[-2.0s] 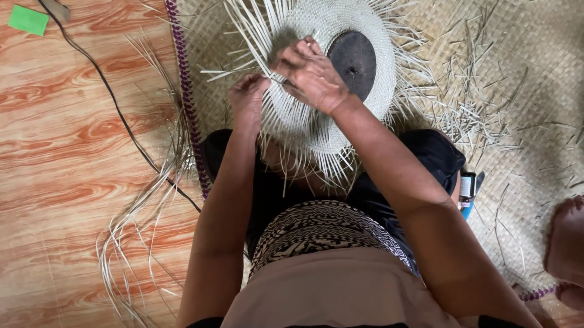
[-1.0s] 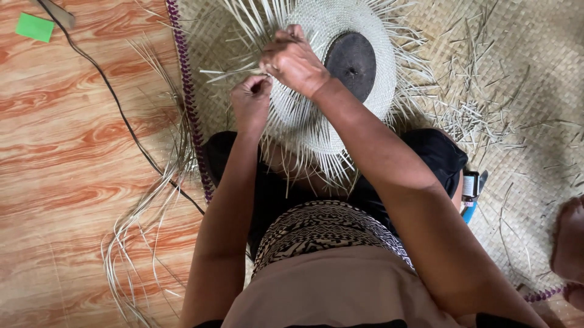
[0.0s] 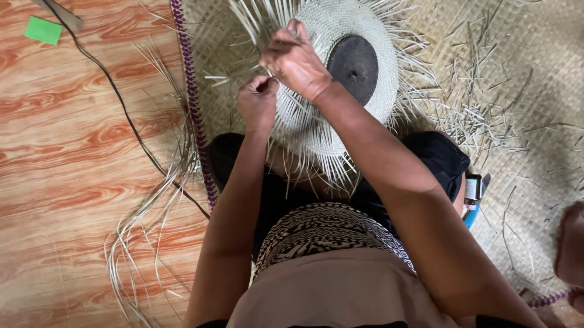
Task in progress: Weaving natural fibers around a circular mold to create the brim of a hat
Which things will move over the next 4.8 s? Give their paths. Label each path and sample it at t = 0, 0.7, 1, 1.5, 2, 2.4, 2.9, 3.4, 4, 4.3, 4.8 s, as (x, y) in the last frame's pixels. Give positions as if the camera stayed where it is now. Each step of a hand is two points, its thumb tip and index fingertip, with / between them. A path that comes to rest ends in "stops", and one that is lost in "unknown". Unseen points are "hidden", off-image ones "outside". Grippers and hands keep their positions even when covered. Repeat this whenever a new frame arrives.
left hand: (274, 85)/(274, 80) (272, 84)/(273, 81) (276, 81)/(270, 82) (276, 80)/(271, 75) (261, 87)/(266, 85) (260, 80)/(267, 82) (266, 91)/(267, 86) (262, 83)/(267, 85) (271, 89)/(268, 85) stops
right hand: (274, 60)/(271, 59) (284, 93)/(286, 95) (293, 88)/(284, 86) (279, 76)/(275, 75) (276, 101)/(278, 95) (277, 96)/(279, 93) (284, 91)/(283, 91) (284, 91)/(284, 93) (281, 73)/(278, 80) (283, 63)/(278, 67) (294, 62)/(294, 62)

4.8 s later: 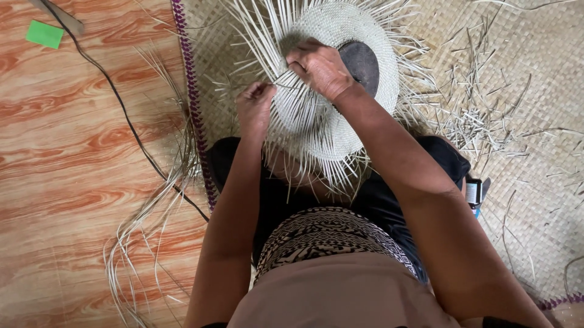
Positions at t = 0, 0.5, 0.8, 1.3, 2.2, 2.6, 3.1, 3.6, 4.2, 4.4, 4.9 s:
right hand: (295, 65)/(296, 65) (306, 53)/(305, 50) (345, 80)/(343, 82) (278, 92)/(280, 91) (275, 82)/(280, 84) (281, 89)/(279, 93) (268, 66)/(270, 69) (280, 85)/(277, 84) (276, 56)/(264, 51) (268, 52)/(260, 47) (287, 94)/(288, 97)

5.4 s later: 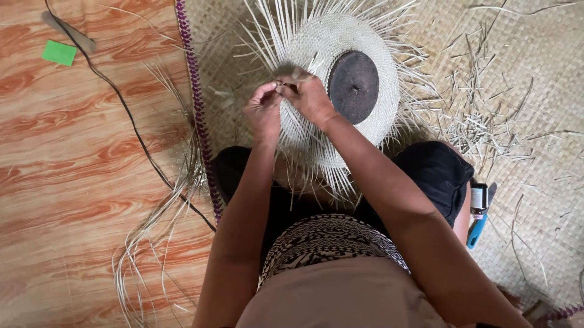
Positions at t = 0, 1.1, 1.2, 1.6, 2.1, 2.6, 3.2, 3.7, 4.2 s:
left hand: (282, 88)/(278, 83) (279, 88)/(278, 89) (278, 87)/(281, 91) (270, 90)/(275, 92) (276, 85)/(277, 88) (284, 120)/(287, 123) (272, 121)/(273, 119) (274, 121)/(274, 121) (268, 146)/(271, 147)
right hand: (281, 85)/(283, 86) (277, 91)/(272, 96) (267, 108)/(264, 110) (361, 84)/(370, 89) (358, 79)/(360, 89) (353, 86)/(357, 92) (354, 89)/(358, 97) (389, 110)/(393, 112) (477, 164)/(480, 159)

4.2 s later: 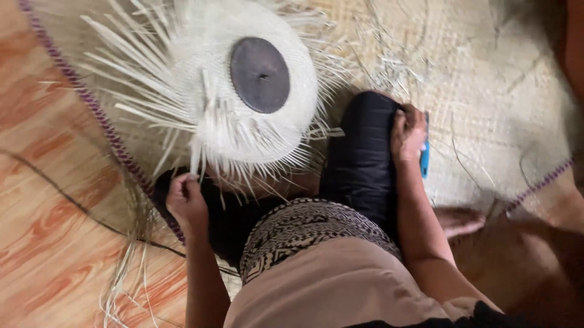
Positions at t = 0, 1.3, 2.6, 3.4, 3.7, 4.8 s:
woven straw hat on dark round mold: (245, 80) (250, 91) (262, 95) (238, 87) (232, 84) (238, 82)
blue-handled knife: (425, 153) (425, 153) outside hidden hidden hidden
left hand: (190, 176)/(194, 175) (190, 151)/(186, 142) (206, 151)/(211, 146) (183, 149)/(184, 145) (180, 142)/(181, 140) (189, 143)/(190, 138)
right hand: (399, 111)/(400, 105) (433, 132)/(437, 129) outside (180, 113)/(172, 121) (159, 113)/(150, 120) (183, 116)/(196, 117)

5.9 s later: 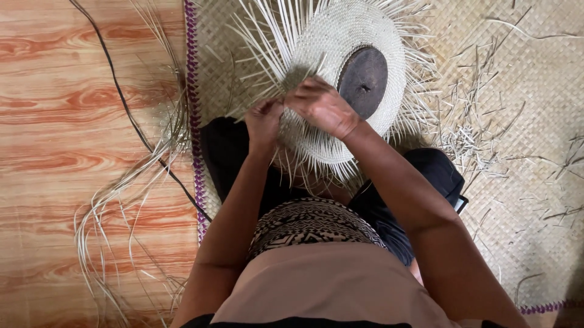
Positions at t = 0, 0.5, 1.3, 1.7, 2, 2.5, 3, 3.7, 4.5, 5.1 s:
left hand: (279, 104)/(282, 102) (282, 102)/(282, 99) (286, 102)/(285, 98) (284, 100)/(284, 97) (286, 98)/(290, 103) (296, 100)/(290, 93) (286, 90)/(287, 92) (282, 98)/(281, 96) (285, 101)/(288, 98) (288, 97)/(288, 98)
right hand: (291, 98)/(290, 103) (287, 95)/(289, 97) (281, 77)/(281, 75) (291, 93)/(287, 88) (299, 115)/(298, 116) (297, 95)/(291, 88) (288, 112)/(287, 104) (300, 93)/(300, 92) (309, 91)/(304, 75) (295, 97)/(296, 102)

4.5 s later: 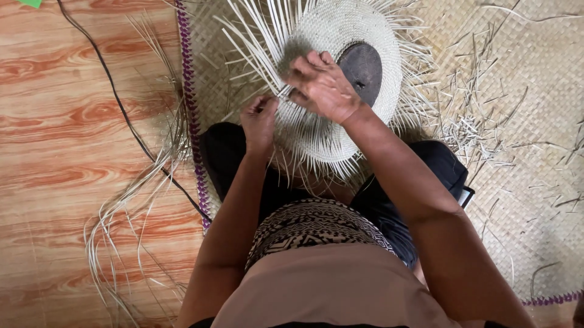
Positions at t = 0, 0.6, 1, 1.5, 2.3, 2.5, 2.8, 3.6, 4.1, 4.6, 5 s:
left hand: (274, 102)/(277, 99) (277, 98)/(277, 99) (278, 97)/(278, 96) (277, 97)/(276, 95) (277, 98)/(277, 92) (276, 94)/(274, 93) (278, 93)/(280, 97) (274, 87)/(273, 89) (266, 91)/(269, 92) (278, 98)/(276, 95) (275, 97)/(273, 92)
right hand: (297, 91)/(291, 75) (283, 98)/(284, 102) (275, 76)/(271, 82) (281, 91)/(278, 94) (277, 70)/(279, 63) (275, 89)/(279, 91) (287, 109)/(287, 109) (275, 106)/(272, 98) (285, 97)/(285, 96) (288, 85)/(287, 83) (291, 92)/(281, 80)

